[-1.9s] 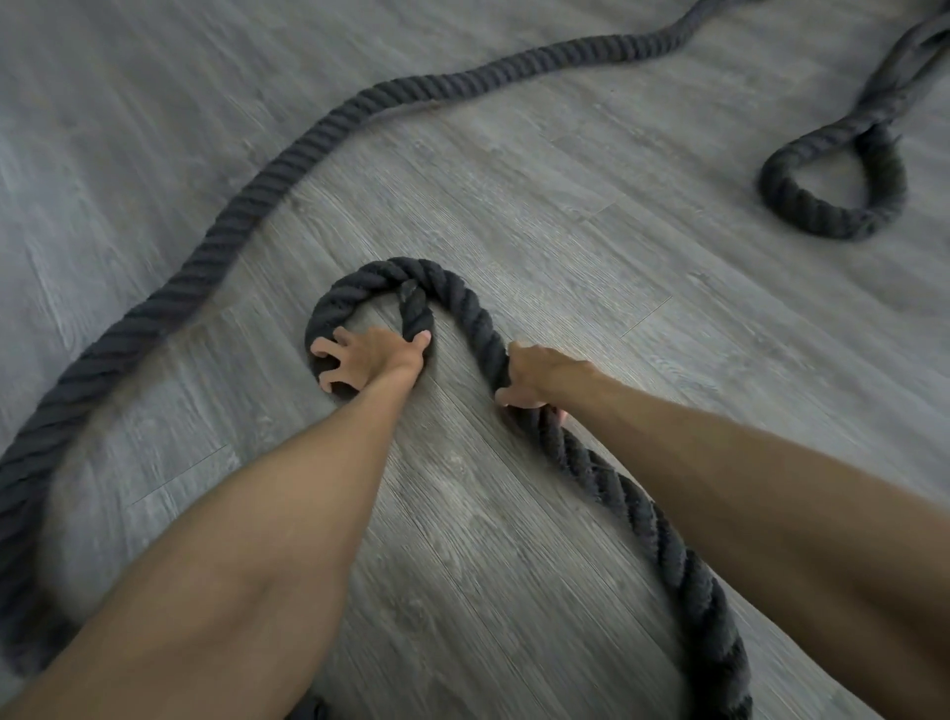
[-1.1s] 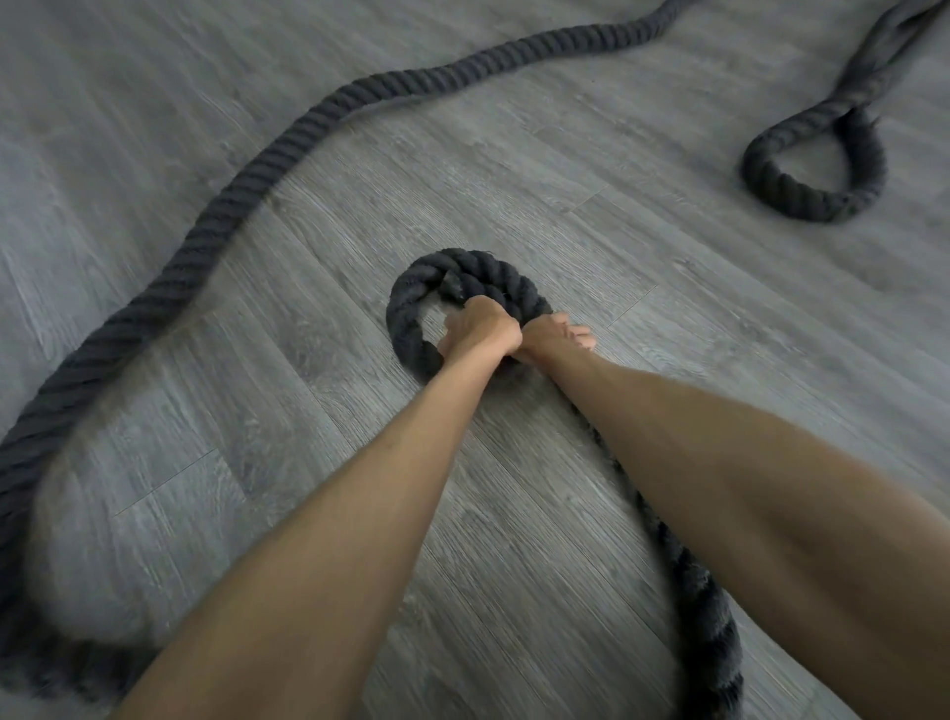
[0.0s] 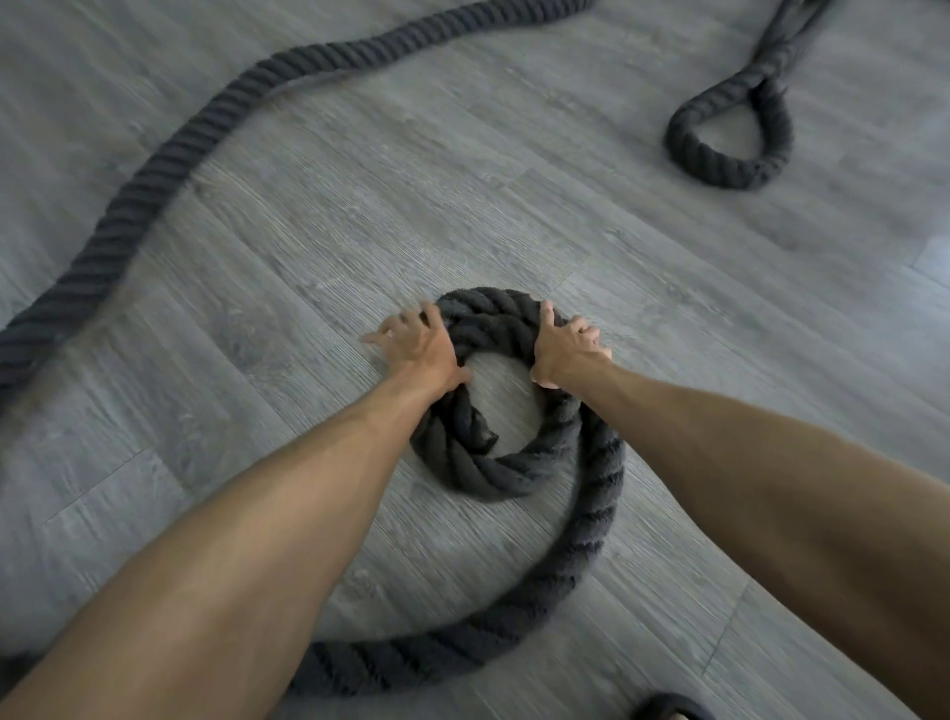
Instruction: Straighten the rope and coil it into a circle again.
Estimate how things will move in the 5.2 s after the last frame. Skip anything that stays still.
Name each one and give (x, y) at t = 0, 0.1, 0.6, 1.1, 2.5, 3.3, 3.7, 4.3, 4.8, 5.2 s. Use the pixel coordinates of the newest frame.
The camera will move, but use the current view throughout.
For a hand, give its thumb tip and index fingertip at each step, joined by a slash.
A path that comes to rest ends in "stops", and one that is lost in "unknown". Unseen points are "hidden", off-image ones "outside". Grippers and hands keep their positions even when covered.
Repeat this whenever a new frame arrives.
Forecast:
thick dark gray battle rope: (490, 309) (501, 316) (515, 310) (499, 472) (443, 451) (391, 429) (415, 349) (425, 283) (412, 252) (461, 204)
left hand: (471, 372)/(431, 296) (479, 371)/(457, 288) (468, 357)/(413, 311) (463, 362)/(448, 279) (388, 357)/(347, 285) (402, 314)/(369, 243) (415, 254)/(365, 216) (434, 203)/(418, 142) (429, 189)/(408, 130) (468, 140)/(465, 84)
right hand: (551, 380)/(544, 305) (552, 375)/(534, 304) (560, 378)/(620, 325) (531, 356)/(545, 298) (481, 354)/(533, 285) (477, 346)/(516, 285) (480, 312)/(560, 282) (513, 239)/(525, 181) (480, 244)/(556, 230) (537, 179)/(574, 135)

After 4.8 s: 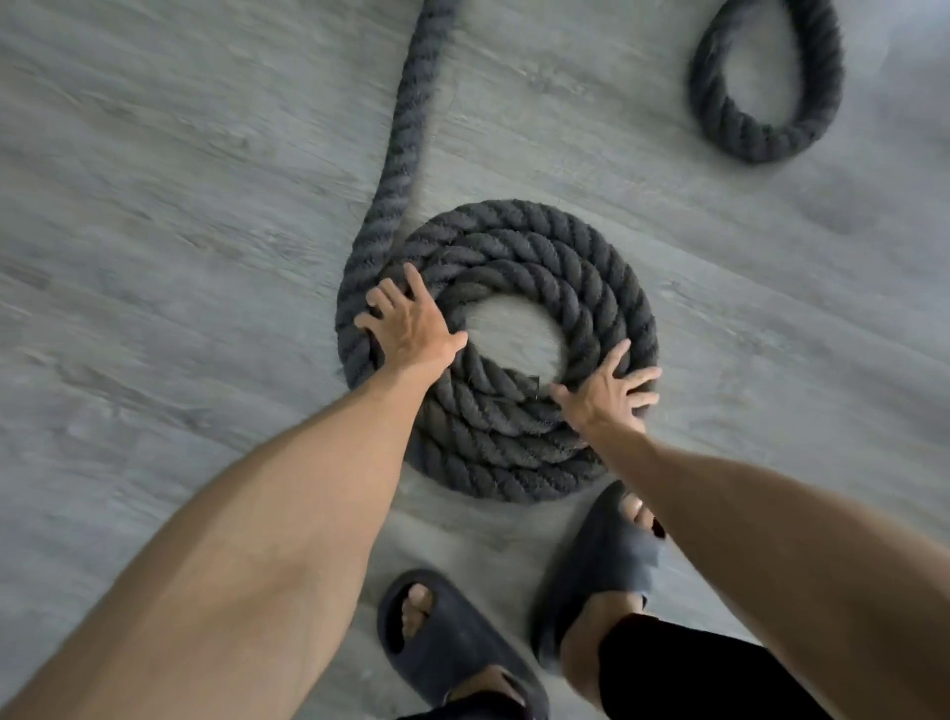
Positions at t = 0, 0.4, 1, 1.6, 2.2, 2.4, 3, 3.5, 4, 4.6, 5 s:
thick dark gray battle rope: (490, 430) (500, 321) (501, 210) (481, 131) (465, 85) (471, 77) (493, 0) outside outside outside outside
left hand: (469, 336)/(408, 262) (476, 230)/(444, 148) (487, 88)/(461, 22) outside outside outside outside outside outside outside outside
right hand: (550, 382)/(626, 338) (570, 249)/(597, 170) (543, 79)/(524, 8) outside outside outside outside outside outside outside outside

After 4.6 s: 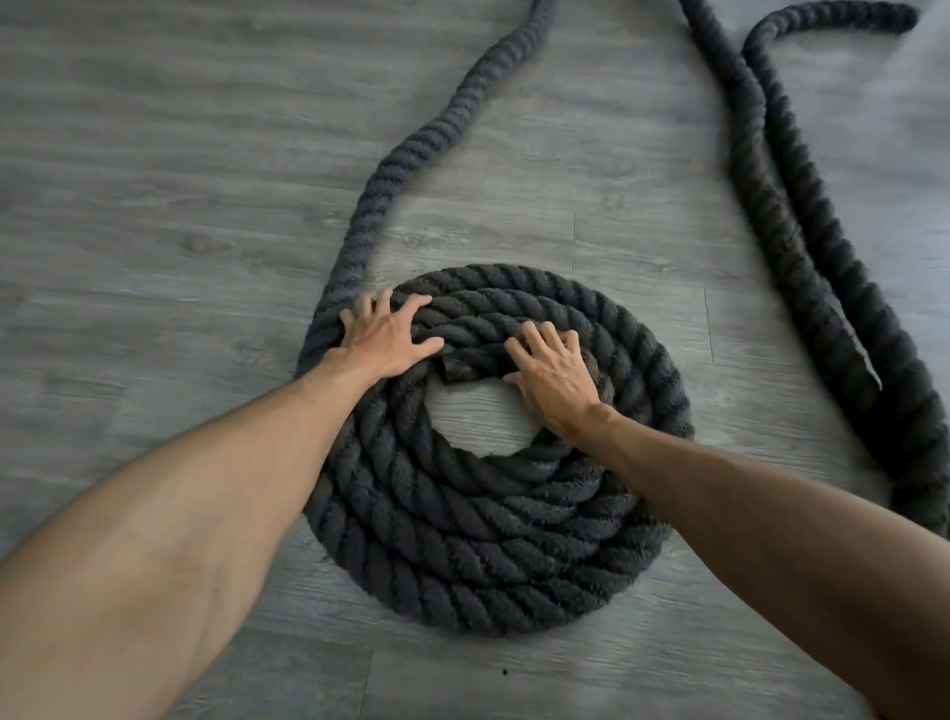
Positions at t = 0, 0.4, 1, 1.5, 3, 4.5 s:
thick dark gray battle rope: (490, 505) (479, 493) (477, 447) (486, 371) (477, 223) (505, 91)
left hand: (441, 339)/(421, 297) (440, 324)/(432, 275) (451, 293)/(417, 256) (465, 263)/(431, 201) (470, 115)/(465, 65) (482, 32)/(461, 6)
right hand: (511, 375)/(517, 348) (534, 388)/(580, 340) (536, 325)/(575, 283) (534, 260)/(550, 215) (502, 147)/(527, 98) (526, 43)/outside

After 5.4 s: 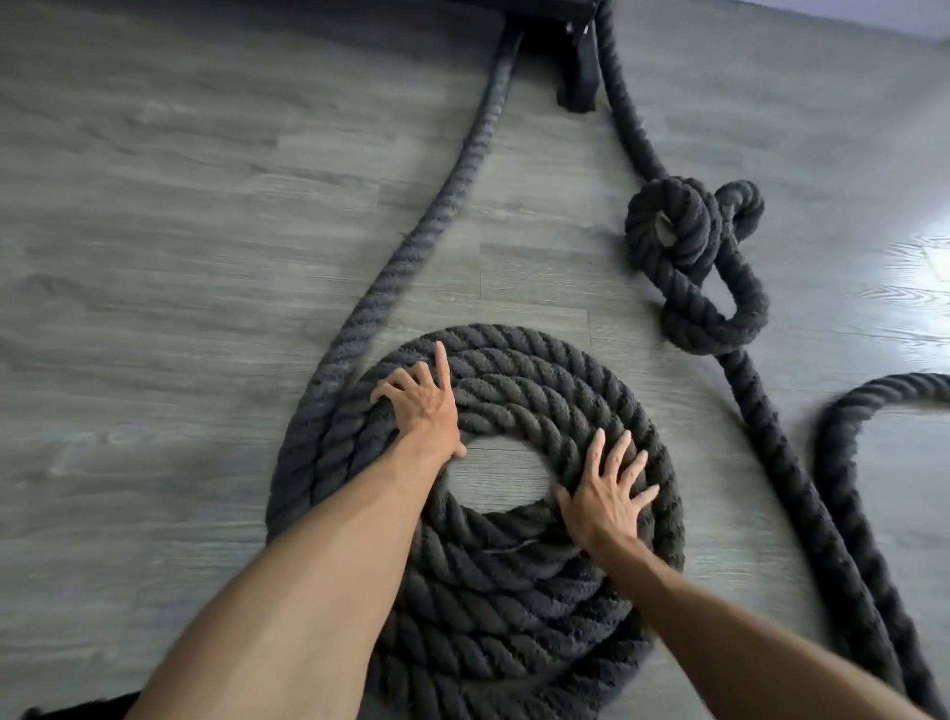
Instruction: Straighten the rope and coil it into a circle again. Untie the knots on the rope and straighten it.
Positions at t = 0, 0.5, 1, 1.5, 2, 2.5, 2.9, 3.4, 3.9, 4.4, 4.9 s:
thick dark gray battle rope: (490, 564) (503, 439) (524, 365) (498, 326) (486, 305) (497, 246) (484, 209) (549, 177) (739, 187) (762, 235) (697, 284)
left hand: (465, 449)/(431, 349) (442, 349)/(395, 318) (481, 275)/(448, 225) (478, 232)/(447, 173) (477, 226)/(452, 162) (467, 176)/(413, 133) (456, 141)/(393, 108) (552, 139)/(545, 136) (791, 152)/(724, 221) (813, 194)/(770, 213) (717, 176)/(711, 186)
right hand: (553, 476)/(602, 429) (550, 347)/(550, 283) (533, 270)/(515, 219) (512, 235)/(482, 184) (524, 240)/(572, 228) (507, 171)/(527, 138) (488, 130)/(494, 95) (609, 172)/(618, 147) (763, 194)/(780, 181) (819, 216)/(820, 216) (747, 331)/(767, 342)

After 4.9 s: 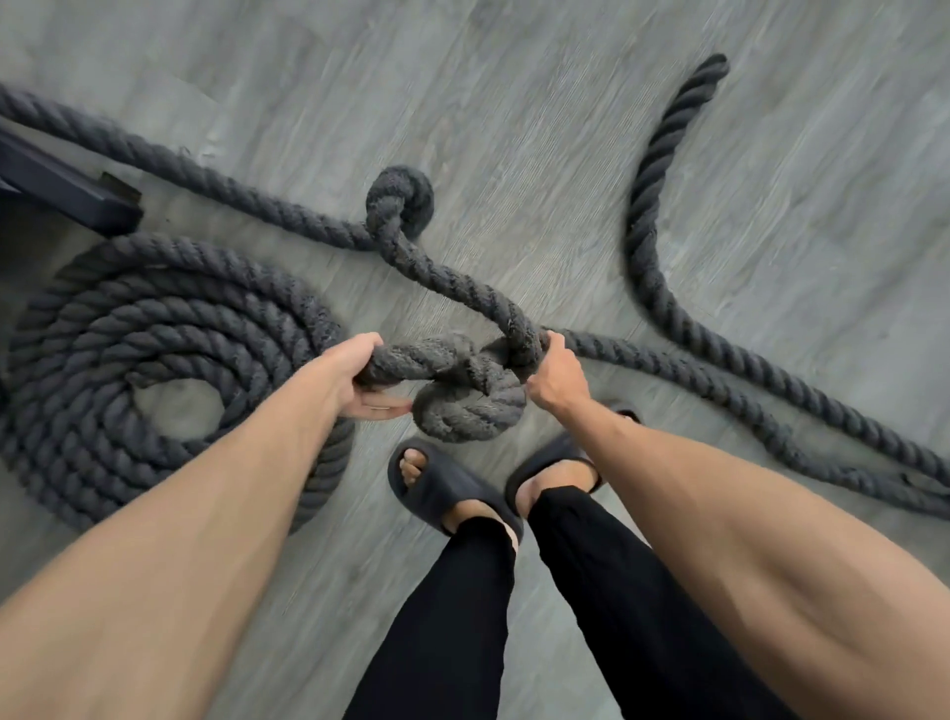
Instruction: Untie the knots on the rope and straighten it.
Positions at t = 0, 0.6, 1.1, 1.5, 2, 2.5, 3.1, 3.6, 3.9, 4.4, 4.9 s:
thick dark gray battle rope: (468, 379) (449, 349) (434, 342) (590, 539) (751, 695) outside outside outside outside outside outside
left hand: (385, 360)/(390, 362) (417, 263)/(417, 258) (508, 352)/(486, 360) (566, 502)/(491, 475) (736, 716)/(736, 694) outside outside outside outside outside outside
right hand: (535, 380)/(550, 337) (527, 365)/(534, 351) (543, 403)/(564, 442) (614, 544)/(645, 599) outside outside outside outside outside outside outside

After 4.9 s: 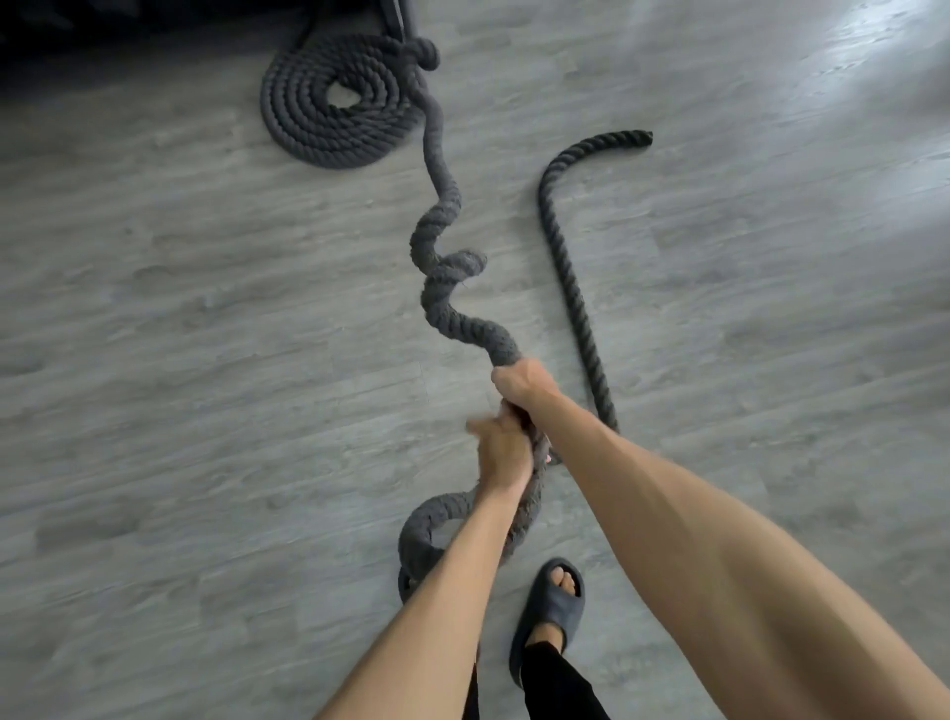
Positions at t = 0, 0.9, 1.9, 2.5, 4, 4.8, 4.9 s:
thick dark gray battle rope: (497, 344) (542, 370) (558, 412) (580, 505) outside hidden hidden
left hand: (496, 409)/(500, 429) (518, 355)/(482, 356) (506, 383)/(466, 375) (546, 421)/(537, 445) outside unknown
right hand: (501, 376)/(508, 390) (535, 428)/(513, 461) (529, 395)/(528, 436) (673, 503)/(641, 509) outside unknown

